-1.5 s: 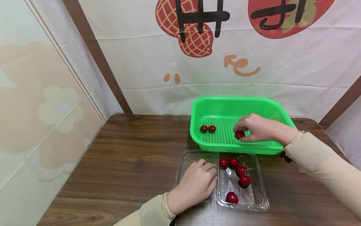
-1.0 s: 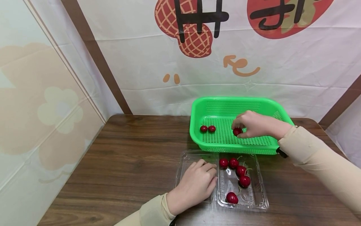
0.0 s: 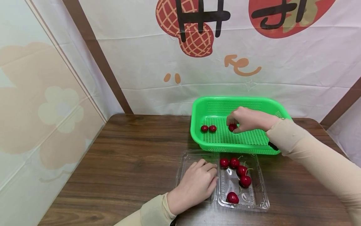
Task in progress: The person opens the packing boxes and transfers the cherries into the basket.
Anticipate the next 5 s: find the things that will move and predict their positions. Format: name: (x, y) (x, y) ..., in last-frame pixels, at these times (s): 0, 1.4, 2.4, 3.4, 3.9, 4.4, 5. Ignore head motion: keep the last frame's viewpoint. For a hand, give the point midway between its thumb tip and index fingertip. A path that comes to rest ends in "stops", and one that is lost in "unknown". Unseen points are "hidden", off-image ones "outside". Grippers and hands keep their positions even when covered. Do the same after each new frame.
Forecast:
red cherry: (232, 127) (227, 124) (223, 125) (219, 128) stops
right hand: (224, 131) (218, 126) (214, 126) (211, 129) stops

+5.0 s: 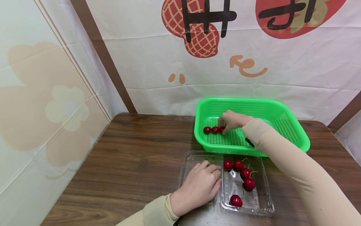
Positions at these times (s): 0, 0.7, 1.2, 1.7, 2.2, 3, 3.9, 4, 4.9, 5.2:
right hand: (213, 131) (214, 128) (216, 126) (220, 125) (224, 126) (231, 132) (240, 144) (240, 145) (240, 158) (239, 163)

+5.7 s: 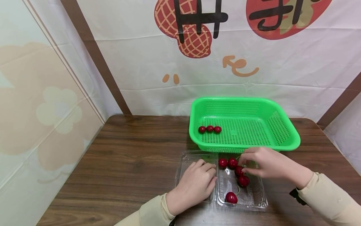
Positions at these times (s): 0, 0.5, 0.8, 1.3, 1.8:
right hand: (234, 168) (235, 175) (234, 177) (235, 182) (235, 185)

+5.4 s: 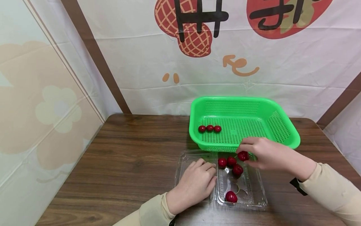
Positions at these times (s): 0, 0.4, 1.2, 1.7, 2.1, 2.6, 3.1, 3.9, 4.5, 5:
red cherry: (243, 156) (242, 149) (239, 141) (237, 136) (236, 132) (235, 129) (233, 125) (231, 122) (229, 120) (228, 120)
right hand: (233, 158) (232, 152) (229, 144) (228, 140) (227, 136) (226, 133) (224, 128) (222, 125) (220, 123) (219, 122)

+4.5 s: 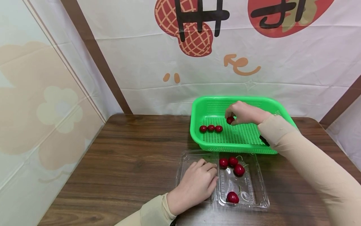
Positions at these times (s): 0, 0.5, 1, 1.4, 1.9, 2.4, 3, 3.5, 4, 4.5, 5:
red cherry: (230, 120) (229, 120) (229, 121) (228, 123) (228, 126) (227, 127) stops
right hand: (221, 123) (220, 122) (220, 123) (219, 125) (219, 127) (219, 128) (217, 129) (217, 129) (216, 129) (216, 129) (214, 127)

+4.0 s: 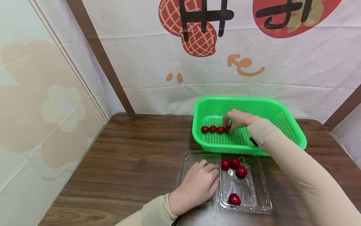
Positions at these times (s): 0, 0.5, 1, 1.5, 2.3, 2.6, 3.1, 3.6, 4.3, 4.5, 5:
right hand: (219, 129) (218, 129) (217, 127) (217, 122) (219, 119) (219, 120) (222, 123) (227, 128) (229, 134) (230, 137) (232, 143)

